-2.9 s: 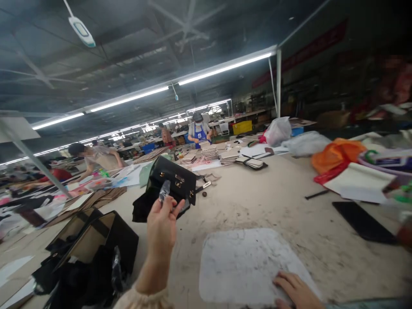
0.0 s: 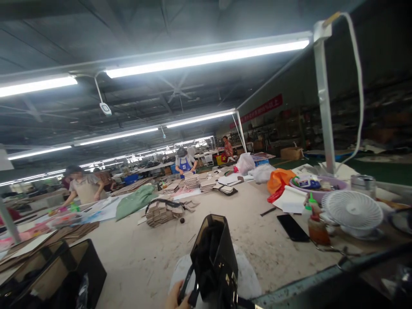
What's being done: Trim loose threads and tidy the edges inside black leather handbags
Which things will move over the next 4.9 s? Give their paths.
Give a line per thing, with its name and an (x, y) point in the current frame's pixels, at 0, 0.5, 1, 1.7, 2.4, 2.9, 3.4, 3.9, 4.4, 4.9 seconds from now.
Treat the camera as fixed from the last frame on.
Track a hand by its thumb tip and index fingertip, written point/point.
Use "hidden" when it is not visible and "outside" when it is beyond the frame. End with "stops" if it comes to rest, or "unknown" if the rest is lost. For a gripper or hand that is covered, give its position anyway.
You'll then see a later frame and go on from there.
black leather handbag: hidden (213, 261) (231, 264) (230, 259) (232, 268) (225, 265) (213, 259) (211, 253) (224, 271) (228, 275)

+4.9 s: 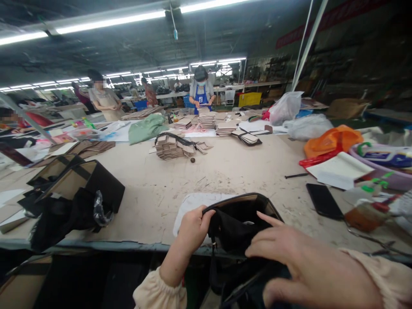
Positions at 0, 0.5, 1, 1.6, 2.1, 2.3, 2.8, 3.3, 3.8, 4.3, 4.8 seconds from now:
black leather handbag: (245, 240) (237, 236) (245, 260) (253, 259) (255, 258) (257, 260) (254, 257) (253, 257) (253, 252) stops
left hand: (211, 209)/(209, 218) (214, 213)/(213, 220) (219, 221)/(220, 227) (223, 222)/(227, 217) (225, 218)/(228, 210) (226, 219)/(229, 210) (228, 219)/(231, 213) (230, 214)/(231, 217) (236, 208)/(235, 213) (237, 207)/(233, 214) (237, 208)/(232, 217)
right hand: (261, 286)/(252, 258) (231, 212)/(237, 216) (245, 222)/(247, 222) (249, 213)/(255, 219) (249, 207)/(258, 215) (249, 206)/(259, 213) (249, 205)/(258, 212) (250, 202)/(258, 209) (253, 207)/(260, 210) (260, 203)/(265, 208) (260, 201)/(265, 206)

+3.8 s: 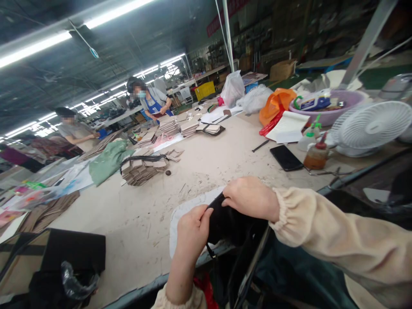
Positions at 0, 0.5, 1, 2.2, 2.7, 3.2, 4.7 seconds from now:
black leather handbag: (236, 245) (237, 243) (237, 242) (241, 238) stops
left hand: (209, 209)/(212, 213) (210, 208)/(211, 216) (211, 209)/(211, 219) (220, 200)/(217, 212) (221, 201)/(219, 212) (221, 200)/(226, 198) (230, 186)/(226, 192)
right hand: (223, 201)/(231, 200) (227, 195)/(234, 196) (226, 192)/(233, 194) (236, 188)/(244, 189) (237, 186)/(244, 188) (239, 187)/(245, 189) (266, 231)/(262, 196)

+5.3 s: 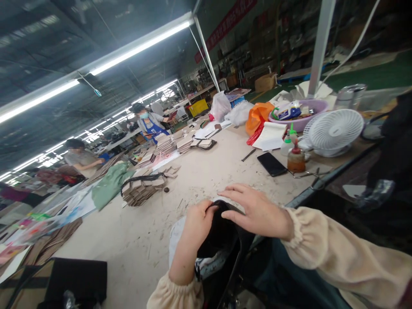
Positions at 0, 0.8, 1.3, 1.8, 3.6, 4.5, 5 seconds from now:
black leather handbag: (227, 249) (226, 241) (227, 243) (227, 243) (228, 245) (232, 235) (242, 237)
left hand: (215, 207)/(219, 210) (207, 210)/(206, 219) (209, 209)/(208, 219) (209, 209)/(208, 217) (207, 204)/(204, 216) (208, 203)/(206, 214) (209, 221)/(212, 238)
right hand: (225, 213)/(218, 195) (218, 193)/(214, 193) (213, 196)/(218, 197) (217, 192)/(212, 193) unknown

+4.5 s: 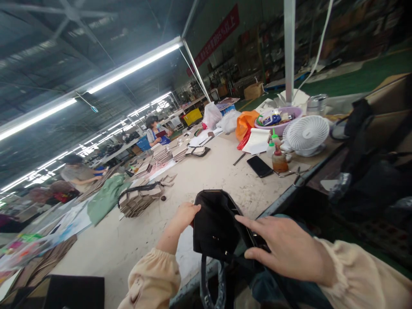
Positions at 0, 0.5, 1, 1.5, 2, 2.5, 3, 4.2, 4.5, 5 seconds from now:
black leather handbag: (222, 232) (230, 232) (233, 234) (219, 229) (214, 218) (210, 218) (208, 218) stops
left hand: (201, 206)/(200, 216) (200, 220)/(204, 236) (209, 254)/(213, 231) (202, 241)/(204, 245) (203, 210)/(200, 205) (216, 208)/(212, 215) (197, 201)/(198, 207) (197, 198)/(197, 205) stops
right hand: (248, 251)/(239, 218) (254, 204)/(237, 185) (231, 200)/(217, 188) (233, 200)/(232, 200) (213, 198)/(210, 195) (215, 199)/(209, 194) (210, 197)/(206, 194) (210, 195)/(207, 196) (209, 195)/(207, 196) (206, 190)/(213, 194)

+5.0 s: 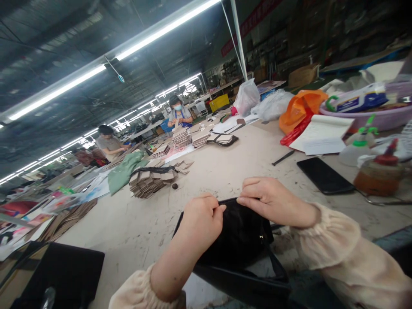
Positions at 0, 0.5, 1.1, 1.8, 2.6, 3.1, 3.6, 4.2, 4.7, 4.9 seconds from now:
black leather handbag: (235, 246) (230, 241) (230, 240) (227, 243) (228, 243) (228, 242) (226, 245) (235, 241) (232, 239) (233, 238)
left hand: (221, 206)/(216, 219) (219, 202)/(216, 214) (221, 202)/(216, 214) (216, 206)/(210, 217) (213, 202)/(208, 214) (212, 202)/(208, 213) (214, 208)/(207, 213) (222, 201)/(223, 205) (200, 200)/(202, 205) (205, 253)/(203, 259)
right hand: (238, 200)/(249, 209) (244, 201)/(239, 199) (243, 196)/(243, 201) (233, 199)/(231, 202) (233, 199)/(237, 203) (233, 202)/(232, 199) (232, 198)/(238, 204) (232, 198)/(237, 203) (232, 195)/(237, 201) (232, 194)/(237, 199)

